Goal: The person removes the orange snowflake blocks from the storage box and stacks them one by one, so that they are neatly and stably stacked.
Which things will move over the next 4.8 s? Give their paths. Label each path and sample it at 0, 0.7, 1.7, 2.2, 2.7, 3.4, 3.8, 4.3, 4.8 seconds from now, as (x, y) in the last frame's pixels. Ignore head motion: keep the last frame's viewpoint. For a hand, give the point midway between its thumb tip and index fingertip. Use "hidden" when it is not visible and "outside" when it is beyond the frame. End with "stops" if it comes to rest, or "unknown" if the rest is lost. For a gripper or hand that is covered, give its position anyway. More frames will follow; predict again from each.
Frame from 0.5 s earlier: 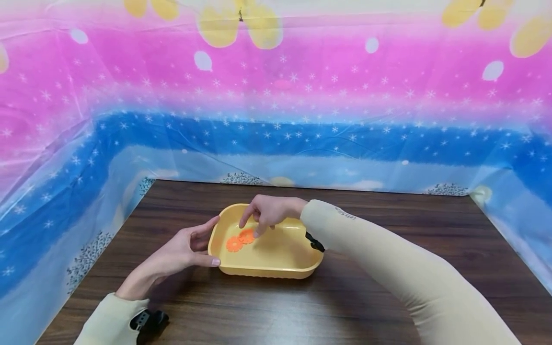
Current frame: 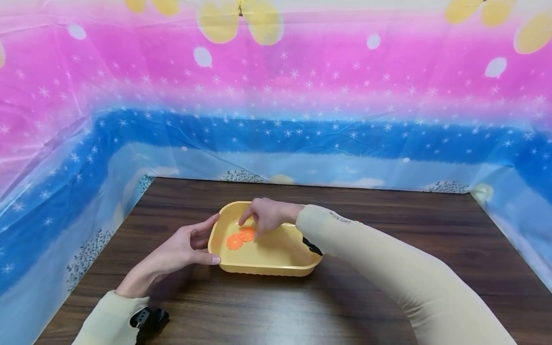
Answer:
orange snowflake block: (248, 234) (248, 236) (243, 241) (243, 243) (242, 242) (244, 227) (257, 219) (281, 217) (309, 215)
right hand: (244, 229) (245, 233) (241, 237) (241, 239) (240, 238) (242, 223) (255, 216) (278, 215) (305, 213)

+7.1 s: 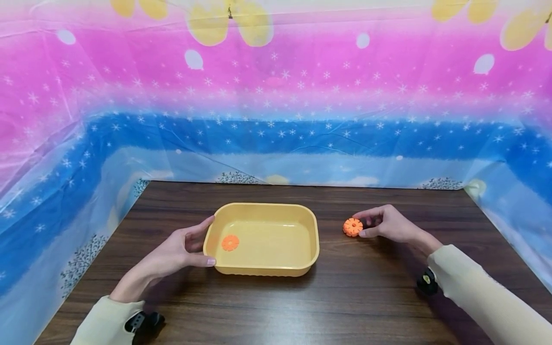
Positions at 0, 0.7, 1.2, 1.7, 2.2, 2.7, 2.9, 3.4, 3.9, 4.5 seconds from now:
right hand: (348, 222) (347, 223) (348, 223) (348, 223) (347, 223) (348, 217) (342, 212) (300, 202) (248, 215) (230, 230)

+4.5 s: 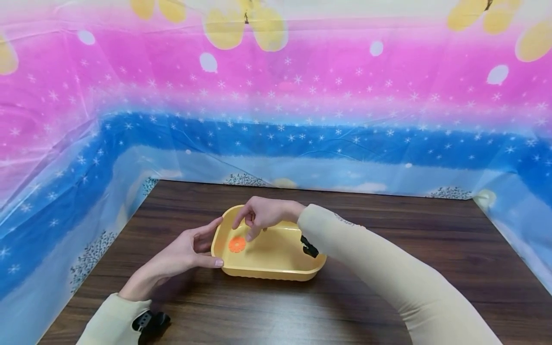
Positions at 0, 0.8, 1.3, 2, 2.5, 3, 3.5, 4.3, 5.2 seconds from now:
orange snowflake block: (237, 244) (238, 244) (238, 246) (241, 245) (240, 242) (238, 237) (239, 230) (273, 221) (323, 219)
right hand: (237, 231) (235, 240) (237, 241) (238, 241) (238, 239) (236, 234) (237, 227) (269, 217) (318, 217)

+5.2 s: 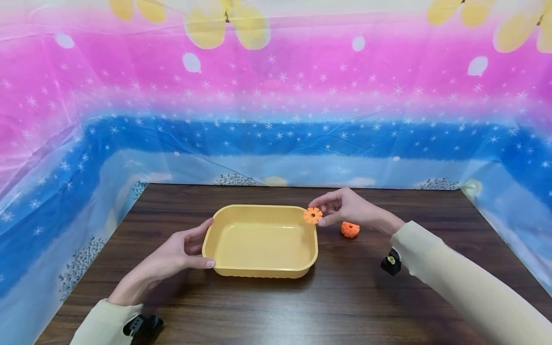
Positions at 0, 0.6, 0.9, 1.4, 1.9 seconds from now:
orange snowflake block: (313, 216) (346, 220) (352, 225) stops
right hand: (307, 214) (339, 218) (346, 221) stops

